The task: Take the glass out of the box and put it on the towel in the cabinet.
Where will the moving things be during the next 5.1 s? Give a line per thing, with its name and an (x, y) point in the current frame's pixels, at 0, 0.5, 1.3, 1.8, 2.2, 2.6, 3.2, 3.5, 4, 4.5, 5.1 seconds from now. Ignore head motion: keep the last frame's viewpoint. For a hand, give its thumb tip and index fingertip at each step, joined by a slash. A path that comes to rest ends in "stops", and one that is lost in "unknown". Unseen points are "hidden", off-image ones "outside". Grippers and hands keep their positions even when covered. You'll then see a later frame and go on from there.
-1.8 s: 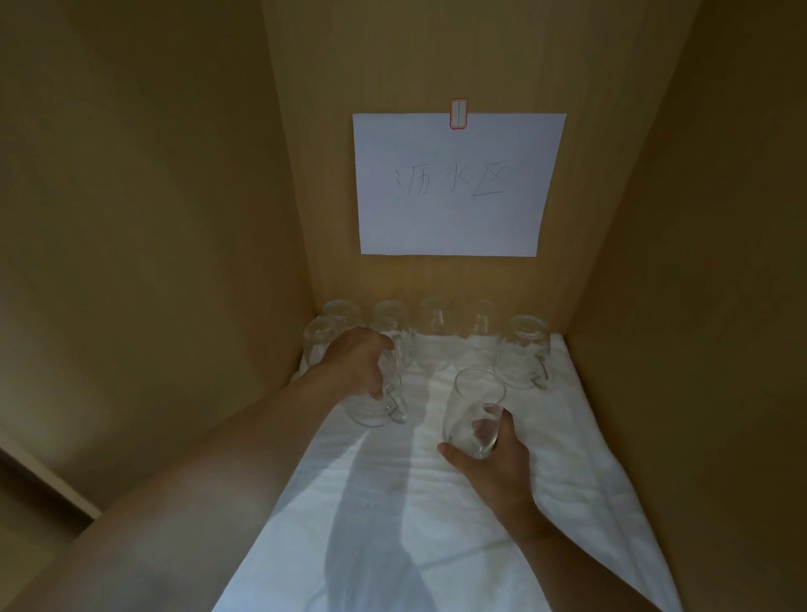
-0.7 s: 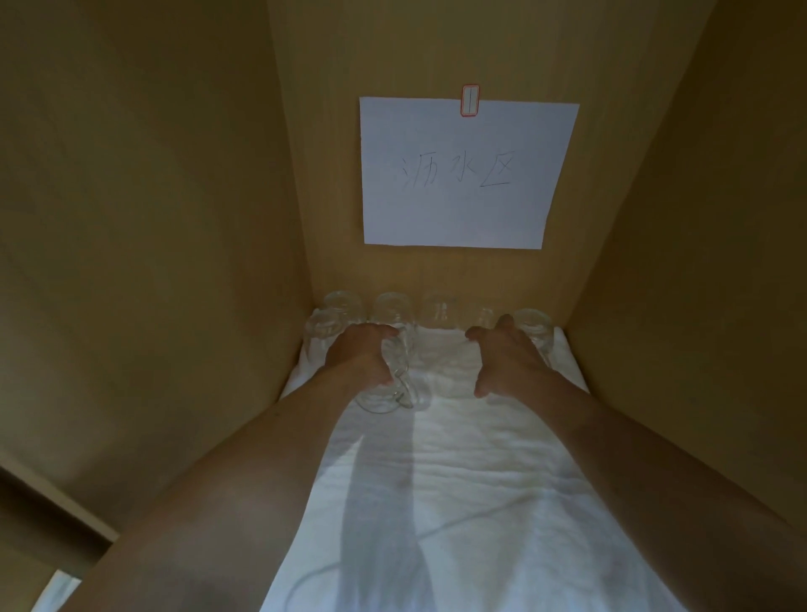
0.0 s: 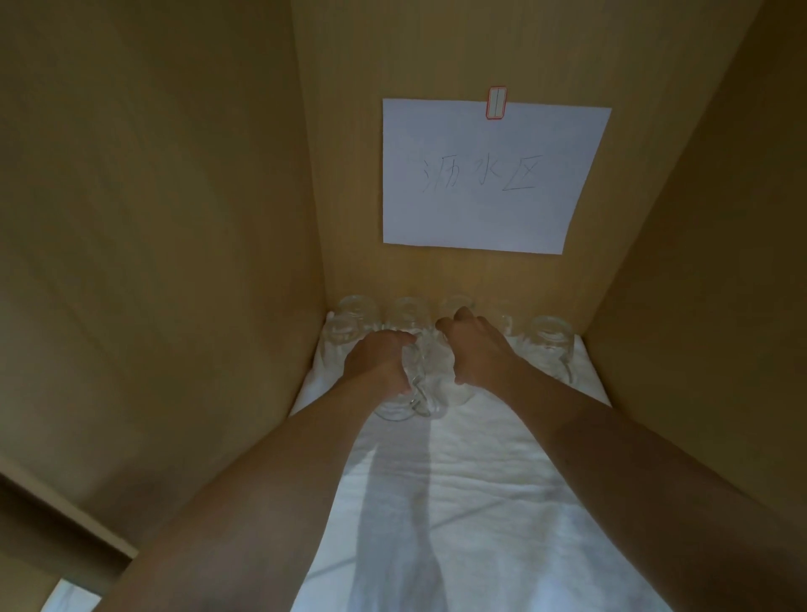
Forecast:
left hand: (409, 390)/(412, 331) (407, 383)/(414, 330) (458, 410)/(437, 341) (385, 592)/(347, 488) outside outside outside outside (21, 597)/(26, 538) (98, 546)/(98, 508) (172, 539)/(168, 499)
right hand: (463, 372)/(442, 327) (457, 386)/(462, 321) (502, 450)/(520, 372) (428, 611)/(435, 488) outside/(261, 574) outside outside outside outside/(113, 543) (118, 575)/(169, 528) (203, 540)/(247, 520)

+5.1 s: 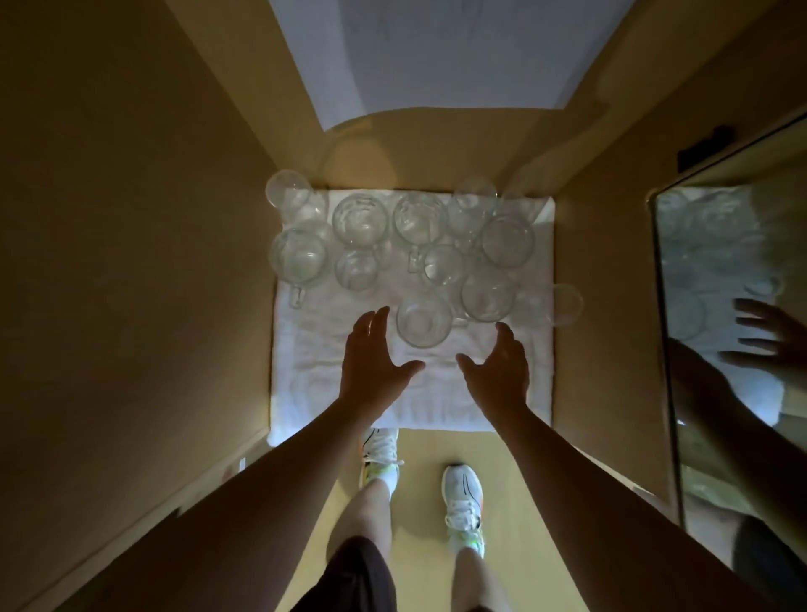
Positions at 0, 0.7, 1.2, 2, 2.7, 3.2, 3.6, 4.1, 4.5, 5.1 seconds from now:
dimpled glass mug with handle: (487, 294) (486, 295) (478, 313) (578, 391) hidden hidden hidden hidden hidden hidden
dimpled glass mug with handle: (424, 319) (426, 322) (403, 341) (358, 377) hidden hidden hidden hidden hidden hidden
left hand: (423, 360)/(380, 305) (432, 354)/(411, 287) (412, 376)/(386, 308) (420, 434)/(295, 330) unknown
right hand: (458, 355)/(502, 325) (455, 314)/(518, 278) (446, 336)/(502, 296) (492, 419)/(561, 315) unknown

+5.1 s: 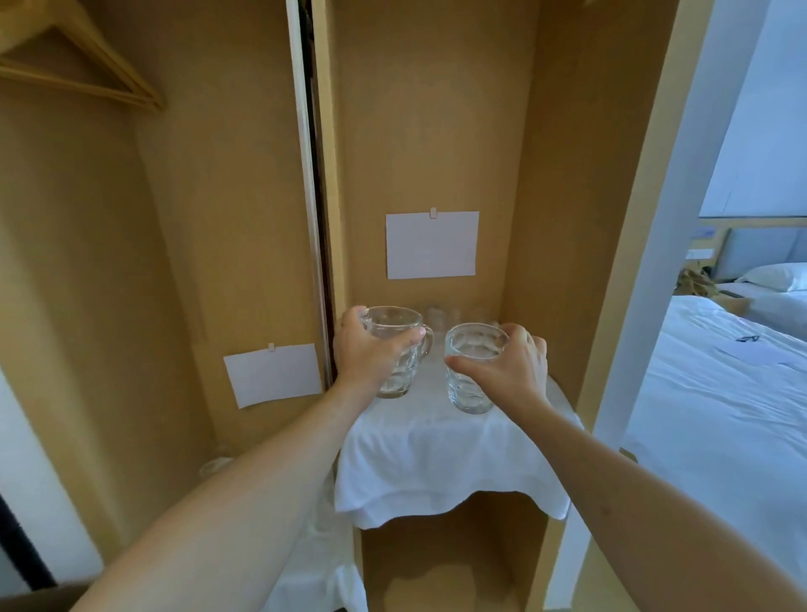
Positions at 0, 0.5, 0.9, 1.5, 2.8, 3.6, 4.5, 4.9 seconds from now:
dimpled glass mug with handle: (474, 367) (486, 370) (476, 352) (473, 350) (477, 343) (481, 346) (469, 333) (465, 328)
dimpled glass mug with handle: (392, 351) (418, 360) (425, 352) (426, 365) (427, 363) (427, 361) stops
left hand: (424, 328)/(379, 313) (444, 345)/(407, 333) (448, 343)/(412, 330) (445, 361)/(407, 347) (445, 362)/(408, 347) (445, 359)/(409, 346) (448, 361)/(413, 345) (448, 363)/(416, 344)
right hand: (448, 355)/(494, 333) (464, 367)/(506, 347) (459, 353)/(494, 339) (453, 361)/(482, 347) (485, 352)/(488, 360) (499, 359)/(496, 374) (453, 344)/(472, 324) (453, 342)/(466, 322)

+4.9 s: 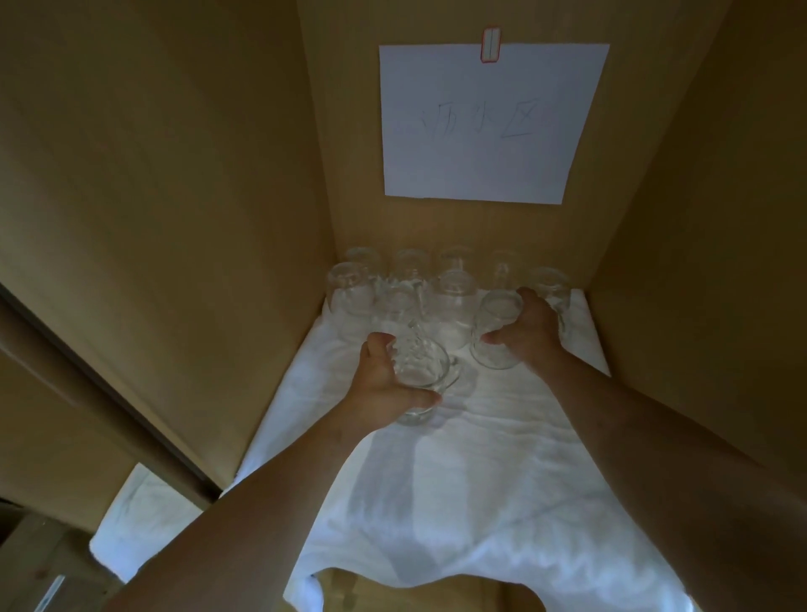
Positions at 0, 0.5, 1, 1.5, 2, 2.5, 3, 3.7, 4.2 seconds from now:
dimpled glass mug with handle: (416, 377) (454, 398) (505, 383) (527, 401) (553, 382) (574, 365) (567, 354) (550, 342) (550, 344)
left hand: (441, 401)/(397, 341) (466, 389)/(439, 343) (498, 335)/(516, 372) (488, 404)/(460, 385) (470, 455)/(463, 396) (469, 455)/(464, 396) (469, 455)/(464, 397) (469, 455)/(465, 394) (472, 438)/(459, 392)
right hand: (477, 337)/(516, 296) (514, 352)/(506, 397) (516, 391)/(543, 347) (507, 413)/(553, 353) (534, 389)/(587, 338) (554, 373)/(604, 330) (549, 363)/(597, 318) (534, 358)/(581, 313) (500, 419)/(539, 369)

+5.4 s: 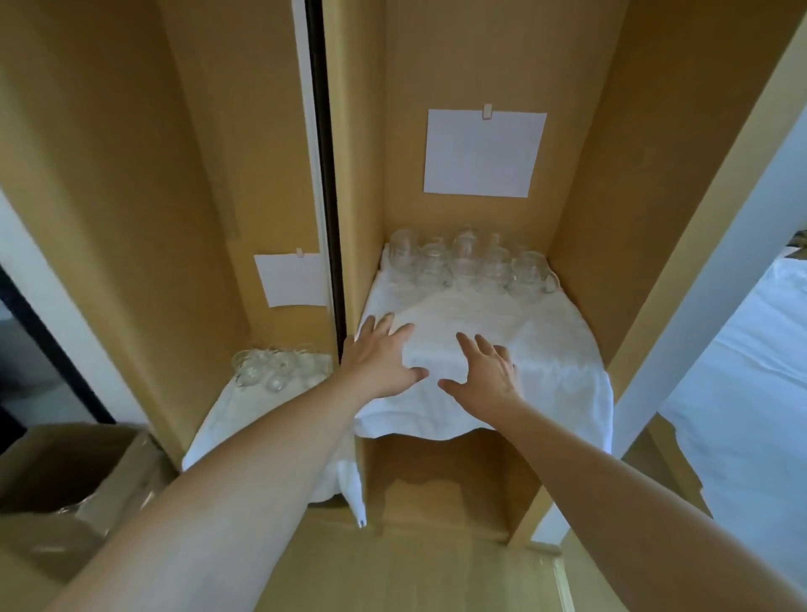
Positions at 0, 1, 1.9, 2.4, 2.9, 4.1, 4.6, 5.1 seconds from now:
tall clear glass tumbler: hidden (313, 372) (313, 372) (313, 372) (313, 372) (307, 376) (293, 352) (245, 294)
tall clear glass tumbler: hidden hidden hidden hidden (335, 375) (339, 384) (315, 366) (275, 307)
left hand: (428, 367)/(408, 318) (185, 402)/(192, 361) (260, 370)/(259, 352) (272, 362)/(269, 348) (296, 365)/(293, 349) (300, 372)/(309, 357) (287, 351)/(289, 333) (244, 297)/(234, 278)
right hand: (438, 377)/(461, 329) (209, 417)/(245, 377) (272, 384)/(299, 365) (282, 377)/(309, 366) (310, 375)/(337, 369) (329, 390)/(344, 377) (301, 373)/(325, 360) (260, 313)/(293, 300)

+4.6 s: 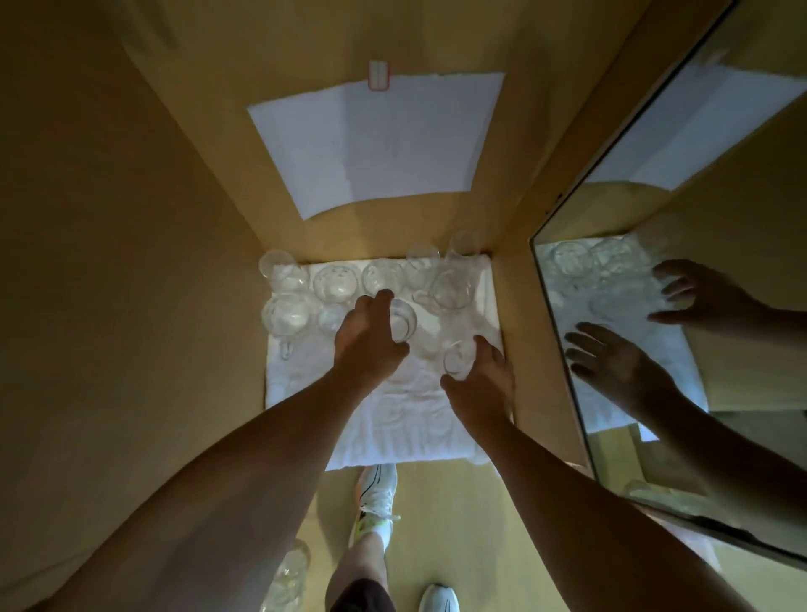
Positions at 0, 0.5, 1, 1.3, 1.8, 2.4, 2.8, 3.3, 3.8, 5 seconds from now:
tall clear glass tumbler: (396, 322) (345, 331) hidden hidden hidden hidden hidden hidden hidden outside
tall clear glass tumbler: (464, 361) (507, 413) hidden hidden hidden hidden hidden hidden hidden outside
left hand: (405, 345)/(391, 298) (393, 400)/(322, 327) unknown
right hand: (442, 379)/(474, 341) (462, 441)/(524, 347) unknown

